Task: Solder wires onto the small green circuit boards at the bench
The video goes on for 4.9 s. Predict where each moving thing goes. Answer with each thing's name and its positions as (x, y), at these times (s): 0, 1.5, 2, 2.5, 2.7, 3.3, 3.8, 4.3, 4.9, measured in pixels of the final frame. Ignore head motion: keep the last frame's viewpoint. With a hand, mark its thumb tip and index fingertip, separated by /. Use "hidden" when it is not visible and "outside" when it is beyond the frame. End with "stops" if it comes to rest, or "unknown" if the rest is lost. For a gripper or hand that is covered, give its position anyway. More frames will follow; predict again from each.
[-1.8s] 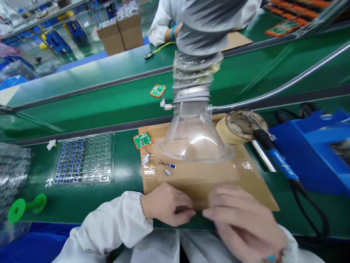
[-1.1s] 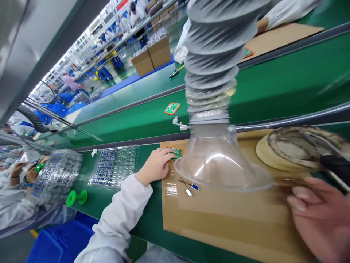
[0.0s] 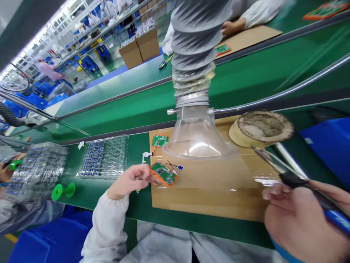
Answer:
blue soldering iron: (312, 194) (219, 192) (221, 189) (257, 195) (249, 199) (242, 198) (239, 197) (243, 197) (273, 191)
green circuit board with orange rim: (163, 174) (197, 173) (198, 170) (202, 173) (202, 173) (202, 173) (202, 173) (202, 173) (197, 173)
left hand: (153, 184)/(143, 179) (189, 183)/(189, 185) (194, 183)/(193, 185) (190, 173)/(189, 177) (190, 173)/(189, 178) (188, 172)/(188, 179) (188, 172)/(188, 179) (189, 173)/(188, 179) (182, 177)/(182, 180)
right hand: (281, 181)/(306, 182) (207, 183)/(211, 170) (197, 180)/(204, 170) (237, 189)/(236, 184) (230, 194)/(229, 190) (223, 195)/(225, 190) (222, 195)/(224, 190) (231, 197)/(233, 192) (255, 185)/(256, 184)

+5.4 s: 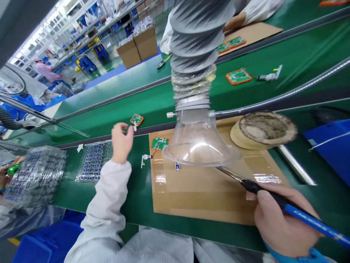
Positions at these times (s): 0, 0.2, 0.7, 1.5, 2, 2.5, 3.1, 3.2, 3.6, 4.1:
blue soldering iron: (284, 207) (285, 206) (287, 207) (224, 201) (225, 206) (228, 203) (261, 212) (257, 212) (252, 210) (252, 210)
green circuit board with orange rim: (160, 144) (162, 144) (189, 166) (199, 175) (200, 173) (200, 175) stops
small blue component with wires: (126, 140) (109, 127) stops
small blue component with wires: (177, 167) (177, 167) (177, 167) (169, 194) (180, 196) (181, 185) (183, 174) stops
left hand: (134, 128)/(131, 129) (161, 149)/(158, 142) (180, 170)/(178, 169) (173, 183)/(165, 187) (186, 191)/(184, 195) (193, 184)/(192, 188) (186, 176)/(186, 180) (186, 176)/(186, 180) (186, 174)/(186, 178) (186, 173)/(187, 175)
right hand: (253, 188)/(257, 186) (254, 187)/(257, 186) (254, 185)/(256, 182) (204, 188)/(209, 172) (202, 192)/(207, 179) (203, 186)/(209, 177) (232, 197)/(232, 193) (229, 197)/(229, 192) (225, 195)/(226, 191) (226, 196)/(227, 191)

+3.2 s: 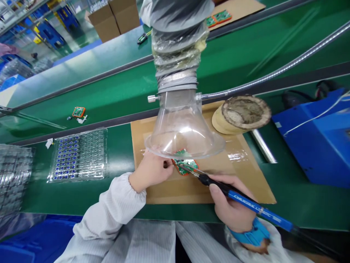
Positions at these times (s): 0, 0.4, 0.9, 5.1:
left hand: (169, 165)/(169, 170) (169, 164)/(169, 168) (169, 163)/(170, 165) (124, 162)/(126, 158)

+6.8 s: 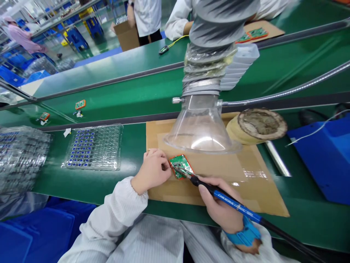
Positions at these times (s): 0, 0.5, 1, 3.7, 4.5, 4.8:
blue soldering iron: (219, 195) (219, 196) (224, 197) hidden (230, 167) (238, 170)
left hand: (168, 168)/(167, 173) (168, 168)/(167, 172) (168, 168)/(166, 172) (155, 138)/(152, 130) (153, 139)/(152, 130) (149, 135)/(150, 127)

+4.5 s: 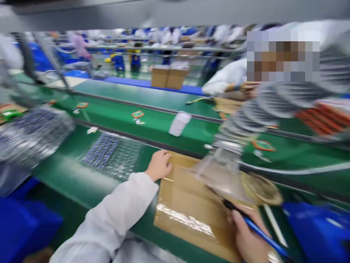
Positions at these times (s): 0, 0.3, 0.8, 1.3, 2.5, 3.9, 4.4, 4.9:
blue soldering iron: (243, 217) (251, 222) (250, 215) (247, 214) hidden hidden hidden (217, 223)
green circuit board with orange rim: (264, 145) (264, 145) (264, 145) (264, 145) hidden hidden (198, 201) (198, 203)
left hand: (172, 165)/(173, 158) (170, 160)/(171, 154) (174, 157)/(171, 150) (175, 157)/(170, 150) (175, 165)/(173, 157) (202, 134)/(200, 137) (185, 195)/(187, 191) (120, 143)/(122, 142)
right hand: (236, 212)/(234, 207) (231, 205)/(228, 201) (232, 198)/(230, 195) (233, 199)/(231, 194) unknown

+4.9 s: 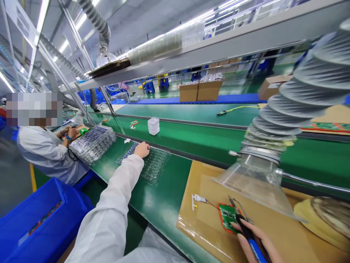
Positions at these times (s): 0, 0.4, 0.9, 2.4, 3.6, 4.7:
blue soldering iron: (252, 241) (250, 243) (256, 255) outside outside outside
green circuit board with orange rim: (230, 218) (228, 213) (239, 214) stops
small blue component with wires: hidden hidden (200, 215) (210, 203) stops
left hand: (148, 149)/(150, 149) (146, 143)/(147, 144) (216, 215)/(209, 213) (219, 208)/(215, 212) stops
right hand: (240, 233)/(238, 215) (239, 232)/(236, 217) (233, 230)/(236, 219) (274, 256)/(275, 250) (263, 247)/(265, 244) (263, 249)/(266, 246)

